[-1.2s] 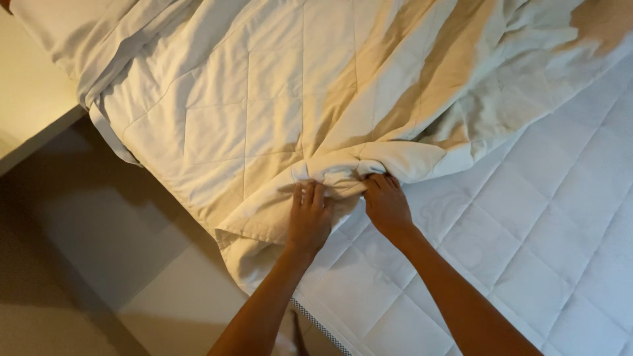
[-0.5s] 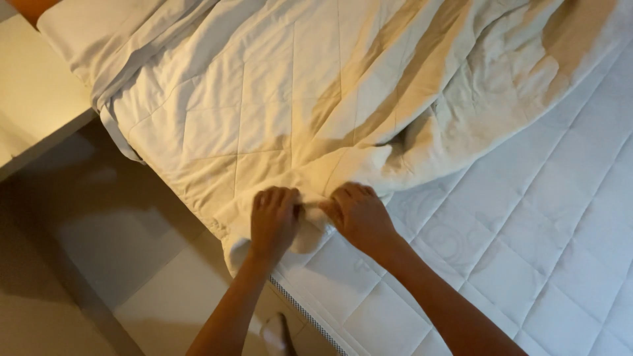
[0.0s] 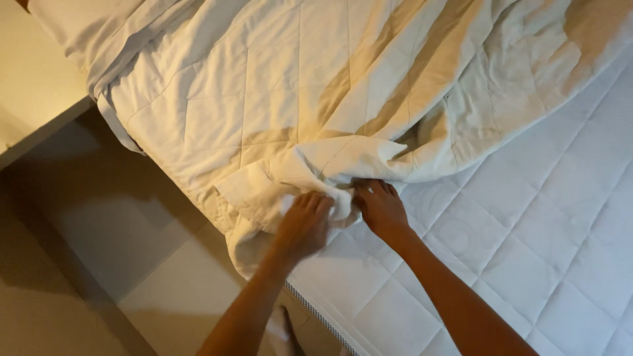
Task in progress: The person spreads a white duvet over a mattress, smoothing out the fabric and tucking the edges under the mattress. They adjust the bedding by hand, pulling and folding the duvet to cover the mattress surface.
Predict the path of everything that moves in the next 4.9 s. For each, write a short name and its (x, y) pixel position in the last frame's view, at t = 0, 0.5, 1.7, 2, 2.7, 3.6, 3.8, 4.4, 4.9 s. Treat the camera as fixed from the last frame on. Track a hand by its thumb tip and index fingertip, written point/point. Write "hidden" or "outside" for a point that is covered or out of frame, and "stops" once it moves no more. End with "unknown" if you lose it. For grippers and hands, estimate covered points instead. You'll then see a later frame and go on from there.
white quilted duvet: (326, 99) (325, 96) (336, 101) (341, 107) (331, 122) (332, 129) (331, 128) (325, 126) (322, 124)
left hand: (324, 212)/(329, 200) (319, 187)/(320, 175) (332, 225)/(327, 203) (359, 259)/(337, 214) (330, 296)/(320, 301) (334, 290)/(332, 261) (322, 283)/(323, 278) (319, 252)/(311, 228) (320, 245)/(315, 236)
right hand: (359, 203)/(357, 189) (373, 208)/(376, 182) (389, 216)/(389, 205) (411, 222)/(403, 208) (385, 210)/(393, 210) (378, 253)/(375, 252) (383, 280)/(384, 283) (373, 261)/(381, 216) (379, 249)/(377, 235)

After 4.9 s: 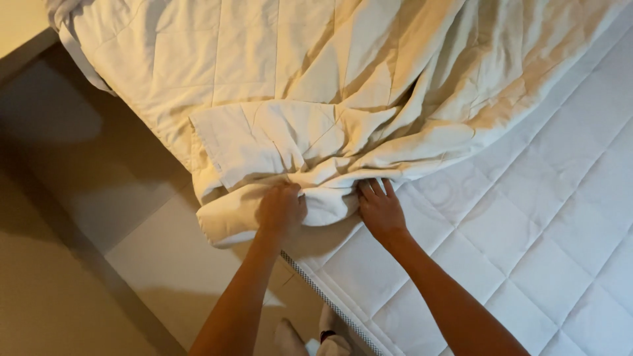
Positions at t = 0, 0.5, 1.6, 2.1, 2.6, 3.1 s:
white quilted duvet: (307, 67) (318, 58) (338, 62) (335, 60) (337, 54) (369, 39)
left hand: (300, 198)/(296, 189) (349, 243)/(349, 214) (363, 209)/(358, 208) (355, 223)/(362, 214) (302, 215)/(306, 193) (366, 226)/(354, 171)
right hand: (363, 206)/(362, 192) (380, 233)/(387, 227) (436, 198)/(440, 176) (435, 218)/(432, 202) (391, 221)/(401, 195) (420, 208)/(435, 184)

